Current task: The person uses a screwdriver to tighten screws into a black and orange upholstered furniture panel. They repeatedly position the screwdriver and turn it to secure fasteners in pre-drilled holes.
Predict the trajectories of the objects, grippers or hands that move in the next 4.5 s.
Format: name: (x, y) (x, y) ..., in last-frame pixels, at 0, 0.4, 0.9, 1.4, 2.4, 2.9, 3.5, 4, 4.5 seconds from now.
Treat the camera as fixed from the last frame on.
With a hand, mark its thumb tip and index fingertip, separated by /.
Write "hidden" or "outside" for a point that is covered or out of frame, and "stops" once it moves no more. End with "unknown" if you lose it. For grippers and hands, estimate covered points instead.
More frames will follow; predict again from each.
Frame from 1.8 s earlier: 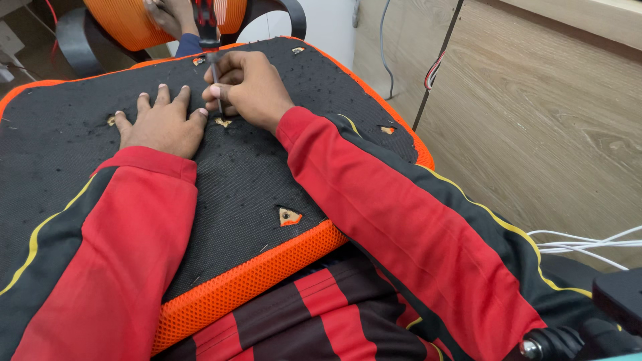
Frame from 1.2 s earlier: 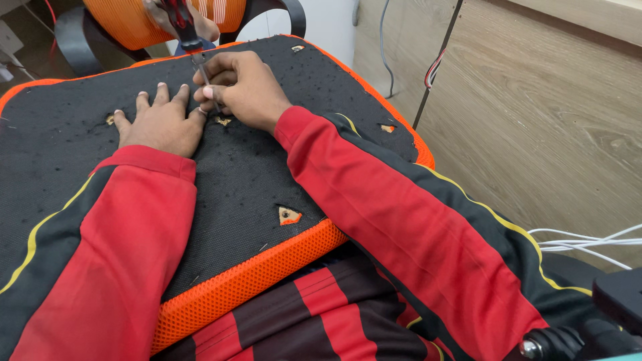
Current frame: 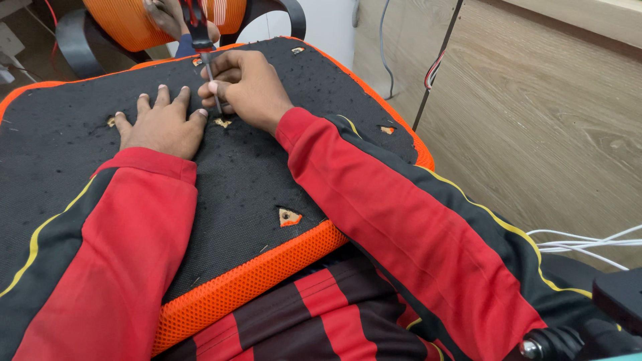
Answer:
screwdriver with red and black handle: (204, 48) (210, 49) (223, 57) (217, 50) (208, 48) (202, 49) (205, 50) (207, 48) (212, 48)
right hand: (214, 82)/(206, 75) (208, 83)/(204, 79) (202, 86)/(196, 89) (207, 87)/(215, 82) (211, 84)/(204, 83) (208, 82)/(202, 74) (211, 90)/(211, 83) (209, 84)/(198, 77) (214, 91)/(216, 85)

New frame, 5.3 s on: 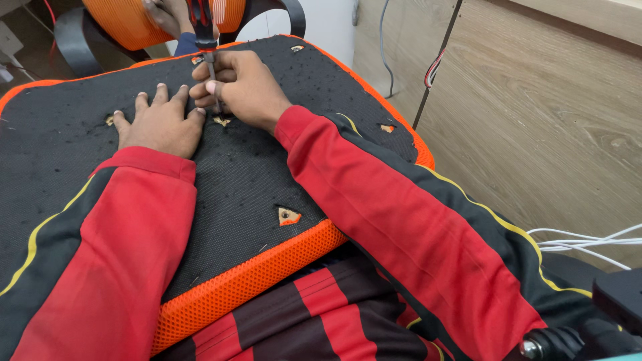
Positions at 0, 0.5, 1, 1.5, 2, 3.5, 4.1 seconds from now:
right hand: (206, 81)/(193, 73) (209, 85)/(207, 80) (205, 82)/(191, 74) (206, 93)/(206, 86) (209, 84)/(193, 72) (205, 90)/(192, 79) (210, 81)/(201, 74)

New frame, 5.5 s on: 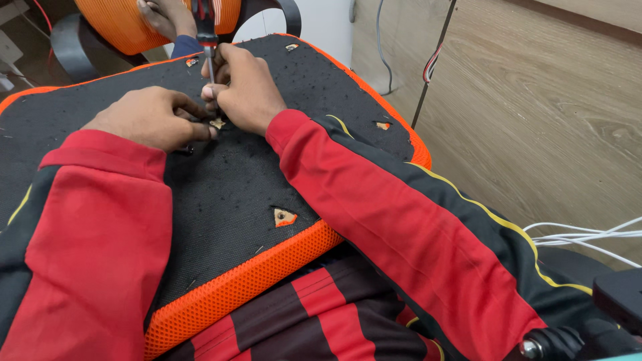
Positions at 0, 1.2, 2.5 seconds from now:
screwdriver with red and black handle: (208, 42) (210, 46) (197, 60)
small black screw: hidden (170, 161) (162, 112)
left hand: (206, 137)/(195, 119) (165, 170)/(161, 158) (166, 124)/(162, 112)
right hand: (209, 89)/(210, 75) (210, 88)/(208, 80) (183, 104)/(190, 92)

